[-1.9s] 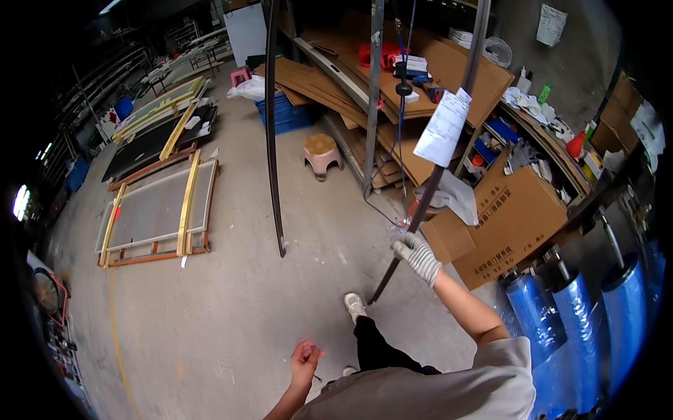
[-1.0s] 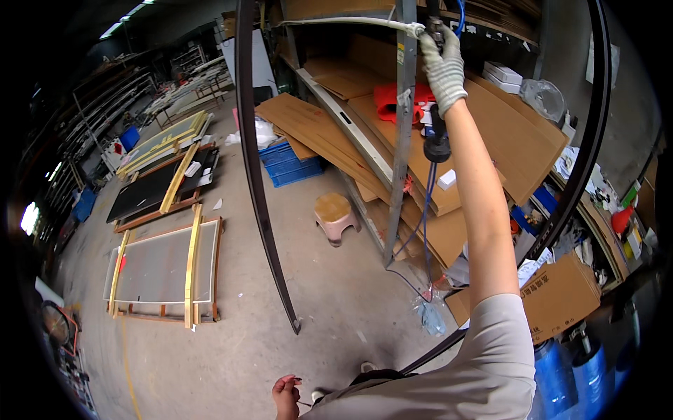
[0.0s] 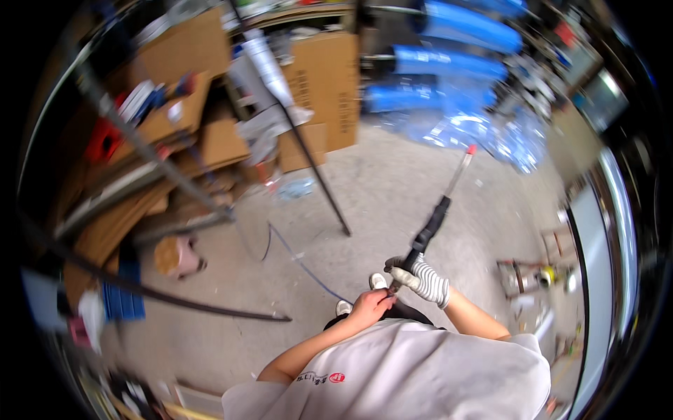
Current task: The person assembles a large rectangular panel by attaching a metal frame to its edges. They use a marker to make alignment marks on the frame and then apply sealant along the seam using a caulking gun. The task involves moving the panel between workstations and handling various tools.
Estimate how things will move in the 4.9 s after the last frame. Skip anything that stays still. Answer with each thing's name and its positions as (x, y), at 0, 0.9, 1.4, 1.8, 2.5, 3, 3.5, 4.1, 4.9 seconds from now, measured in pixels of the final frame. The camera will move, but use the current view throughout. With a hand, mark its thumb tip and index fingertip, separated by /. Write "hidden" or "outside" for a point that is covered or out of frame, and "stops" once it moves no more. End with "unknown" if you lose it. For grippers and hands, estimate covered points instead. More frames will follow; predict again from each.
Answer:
black air blow gun with blue hose: (429, 229) (578, 333) (595, 343) (596, 279) (602, 240) (599, 272) (587, 377) (585, 388) (601, 359)
small thin metal tool: hidden (522, 293) hidden hidden (573, 291) hidden hidden (574, 361) (591, 359)
left hand: (393, 299)/(389, 301) (519, 294)/(509, 296) (543, 311)/(539, 311) (554, 292)/(550, 291) (574, 298)/(572, 297) (570, 306)/(567, 305) (574, 333)/(571, 333) (577, 353)/(574, 354) (600, 331)/(599, 332)
right hand: (391, 277)/(391, 273) (571, 334)/(570, 323) (595, 346)/(593, 338) (595, 286)/(587, 287) (603, 238)/(596, 239) (599, 277)/(594, 283) (586, 378)/(580, 379) (583, 388)/(578, 387) (600, 361)/(597, 359)

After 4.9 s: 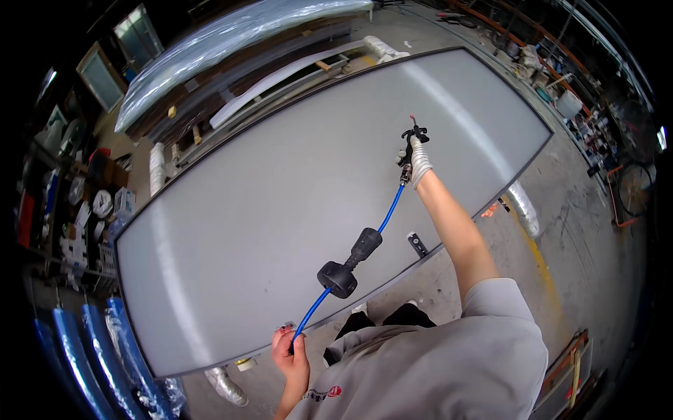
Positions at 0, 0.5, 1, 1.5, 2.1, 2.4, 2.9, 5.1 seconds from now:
black air blow gun with blue hose: (413, 141) (517, 164) (528, 136) (438, 111) (489, 95) (496, 102) (448, 108) (163, 370)
small thin metal tool: (389, 300) (400, 236) (460, 187) (440, 188) (442, 180) (454, 187) (409, 250) hidden
left hand: (300, 335)/(302, 338) (395, 231)/(391, 235) (466, 200)/(463, 203) (456, 197)/(452, 202) (458, 191)/(454, 195) (462, 198)/(458, 200) (427, 255)/(421, 256) outside
right hand: (416, 134)/(407, 147) (520, 159)/(505, 163) (530, 132)/(518, 132) (446, 104)/(447, 122) (494, 92)/(483, 98) (502, 100)/(489, 104) (451, 101)/(441, 113) (157, 364)/(169, 370)

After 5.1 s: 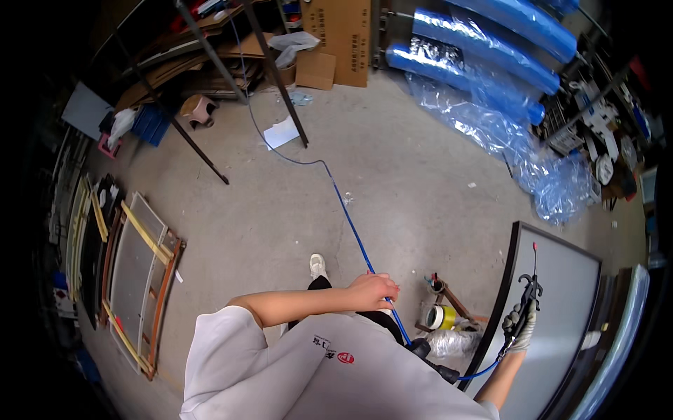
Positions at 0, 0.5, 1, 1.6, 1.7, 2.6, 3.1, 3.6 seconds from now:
black air blow gun with blue hose: (528, 294) (335, 178) (240, 142) (188, 6) outside hidden hidden hidden
small thin metal tool: hidden (221, 203) (184, 190) (183, 174) (180, 152) hidden hidden (263, 182)
left hand: (391, 301)/(391, 294) (235, 204)/(238, 205) (192, 190)/(194, 191) (185, 164)/(187, 164) (185, 152)/(186, 153) (192, 106)/(192, 109) (230, 99)/(230, 102) (248, 155)/(250, 158)
right hand: (537, 302)/(521, 308) (339, 188)/(353, 185) (244, 144)/(255, 137) (185, 13)/(189, 12) outside (201, 43)/(206, 38) (240, 127)/(236, 130) (276, 193)/(289, 181)

